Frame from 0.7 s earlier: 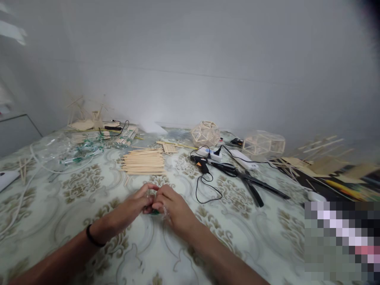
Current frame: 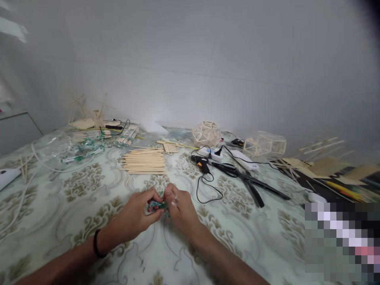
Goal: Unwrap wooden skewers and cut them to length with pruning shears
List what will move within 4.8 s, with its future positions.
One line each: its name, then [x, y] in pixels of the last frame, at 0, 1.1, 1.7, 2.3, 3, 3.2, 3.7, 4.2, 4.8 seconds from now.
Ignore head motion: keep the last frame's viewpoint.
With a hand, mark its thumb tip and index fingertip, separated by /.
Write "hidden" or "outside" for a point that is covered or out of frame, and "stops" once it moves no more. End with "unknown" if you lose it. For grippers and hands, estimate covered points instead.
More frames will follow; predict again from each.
clear and green plastic wrapper: [158, 206] [154, 199] [154, 198] [157, 195] [159, 192] [159, 191] [157, 197] [155, 195] [157, 189]
left hand: [161, 210]/[158, 209] [157, 202]/[154, 190] [151, 201]/[158, 192] [150, 195]/[153, 182] [147, 190]/[149, 186] [146, 190]/[146, 193] [150, 190]/[148, 200] [157, 202]/[154, 200] [152, 193]/[150, 200]
right hand: [165, 187]/[167, 203] [157, 192]/[163, 194] [158, 194]/[154, 192] [160, 197]/[154, 194] [162, 193]/[160, 185] [159, 193]/[162, 187] [157, 200]/[160, 195] [157, 197]/[156, 192] [161, 192]/[158, 192]

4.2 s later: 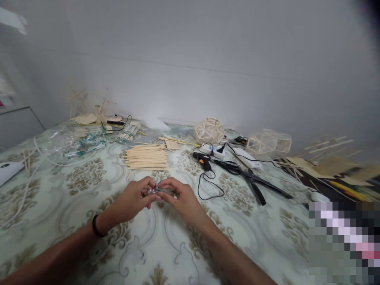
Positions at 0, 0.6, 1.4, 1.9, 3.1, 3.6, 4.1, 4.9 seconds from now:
clear and green plastic wrapper: [157, 191] [158, 184] [152, 192] [78, 149] hidden hidden hidden hidden
black pruning shears: [251, 179] [251, 179] [251, 179] [251, 179] [251, 179] [253, 179] [283, 191] [191, 172]
wooden skewer: hidden hidden hidden hidden [153, 161] [167, 177] [147, 177] [153, 179]
wooden skewer: hidden hidden hidden hidden [153, 160] [167, 176] [147, 177] [152, 179]
left hand: [159, 197]/[156, 195] [154, 188]/[151, 195] [134, 199]/[126, 211] [79, 146]/[73, 142] [147, 163]/[147, 166] [173, 178]/[171, 176] [152, 173]/[150, 174] [152, 183]/[158, 188]
right hand: [159, 193]/[157, 188] [162, 188]/[160, 187] [165, 187]/[167, 191] [170, 181]/[168, 188] [224, 165]/[214, 170] [247, 185]/[260, 176] [274, 192]/[270, 190] [180, 177]/[181, 176]

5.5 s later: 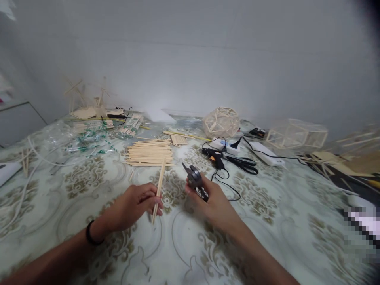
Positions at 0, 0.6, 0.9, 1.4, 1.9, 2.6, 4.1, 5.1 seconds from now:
black pruning shears: [197, 183] [194, 186] [166, 227] [195, 183] [192, 194] [198, 184] [189, 191] [192, 188]
wooden skewer: [159, 191] [143, 165] [143, 173] [161, 193] [163, 204] [153, 190] [147, 177] [147, 185]
wooden skewer: [157, 191] [142, 164] [142, 173] [160, 192] [163, 203] [152, 190] [146, 177] [147, 183]
left hand: [162, 198]/[161, 205] [140, 173]/[140, 176] [140, 180]/[140, 181] [157, 201]/[158, 212] [162, 208]/[157, 219] [157, 191]/[158, 203] [152, 180]/[153, 184] [156, 182]/[149, 187]
right hand: [187, 185]/[187, 185] [189, 193]/[191, 200] [176, 231]/[159, 214] [199, 189]/[192, 175] [202, 197]/[194, 185] [200, 189]/[198, 186] [186, 198]/[192, 206] [174, 198]/[176, 208]

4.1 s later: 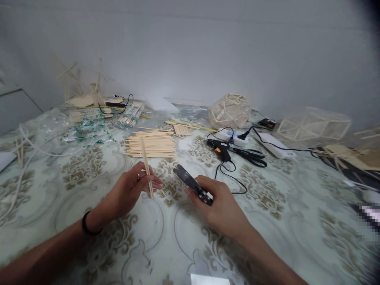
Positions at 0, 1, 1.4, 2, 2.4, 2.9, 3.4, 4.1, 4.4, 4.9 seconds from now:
black pruning shears: [193, 185] [196, 182] [211, 179] [210, 180] [217, 175] [223, 172] [223, 171] [212, 175] [206, 184] [199, 200]
wooden skewer: [147, 169] [147, 178] [156, 176] [160, 179] [161, 177] [162, 175] [163, 176] [161, 188] [161, 188] [165, 206]
wooden skewer: [146, 169] [147, 177] [156, 175] [160, 177] [161, 175] [162, 174] [163, 174] [160, 186] [156, 184] [157, 198]
left hand: [153, 173]/[153, 177] [157, 176]/[150, 181] [143, 167]/[139, 172] [146, 172]/[144, 175] [145, 170]/[138, 177] [142, 167]/[136, 176] [144, 169]/[138, 177] [159, 189]/[156, 197] [159, 188]/[150, 195] [165, 203]/[151, 204]
right hand: [190, 192]/[196, 200] [177, 192]/[178, 203] [191, 191]/[193, 198] [193, 189]/[197, 199] [195, 183]/[196, 192] [200, 178]/[201, 186] [200, 178]/[201, 185] [194, 182]/[194, 188] [201, 189]/[197, 185] [200, 193]/[194, 179]

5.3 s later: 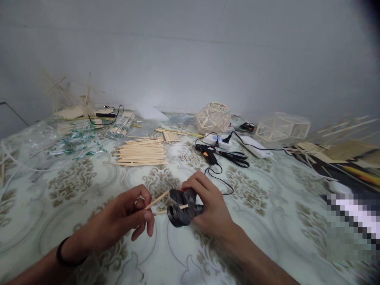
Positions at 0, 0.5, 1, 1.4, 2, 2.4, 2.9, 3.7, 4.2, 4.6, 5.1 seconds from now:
black pruning shears: [185, 207] [184, 207] [181, 202] [179, 199] [191, 188] [190, 188] [219, 160] [215, 160] [192, 186] [188, 184] [184, 185]
wooden skewer: [156, 214] [157, 215] [157, 217] [156, 216] [140, 190] [147, 195] [153, 197] [157, 198] [158, 195] [154, 199] [147, 194]
wooden skewer: [148, 207] [149, 208] [149, 210] [149, 212] [137, 190] [144, 195] [151, 197] [155, 197] [156, 193] [154, 197] [145, 187]
left hand: [154, 210]/[143, 212] [153, 214]/[154, 214] [156, 218]/[155, 233] [156, 217]/[155, 237] [143, 192]/[153, 197] [149, 204]/[158, 208] [153, 210]/[158, 220] [154, 212]/[147, 226] [152, 200]/[146, 212] [151, 201]/[142, 213] [139, 187]/[142, 190]
right hand: [186, 199]/[182, 194] [186, 195]/[185, 197] [190, 206]/[184, 199] [192, 205]/[182, 195] [186, 193]/[183, 194] [184, 193]/[184, 195] [204, 166]/[206, 167] [210, 164]/[212, 154] [197, 188]/[189, 176] [197, 190]/[187, 174] [197, 193]/[186, 176]

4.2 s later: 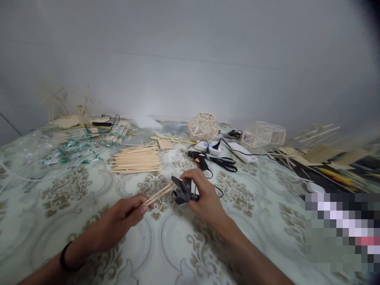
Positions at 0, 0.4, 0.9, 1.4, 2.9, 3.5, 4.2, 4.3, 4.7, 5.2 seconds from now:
black pruning shears: [184, 191] [181, 189] [178, 190] [173, 204] [186, 180] [186, 183] [183, 184] [185, 185] [184, 186] [189, 185]
wooden skewer: [153, 200] [149, 204] [143, 200] [147, 212] [142, 211] [144, 204] [140, 200] [136, 193] [127, 185] [143, 191]
wooden skewer: [151, 199] [149, 203] [140, 193] [132, 198] [132, 198] [132, 198] [139, 196] [135, 189] [124, 186] [140, 191]
left hand: [147, 205]/[141, 218] [147, 206]/[138, 219] [134, 194]/[138, 197] [147, 212]/[150, 220] [150, 208]/[145, 227] [143, 204]/[149, 217] [134, 200]/[134, 208] [132, 192]/[131, 200] [130, 186]/[132, 188] [143, 199]/[151, 204]
right hand: [189, 193]/[181, 182] [190, 195]/[180, 180] [190, 197]/[179, 182] [183, 205]/[174, 190] [180, 188]/[189, 196] [179, 191]/[190, 198] [176, 191]/[187, 198] [177, 191]/[188, 197] [176, 193]/[186, 202] [173, 193]/[172, 197]

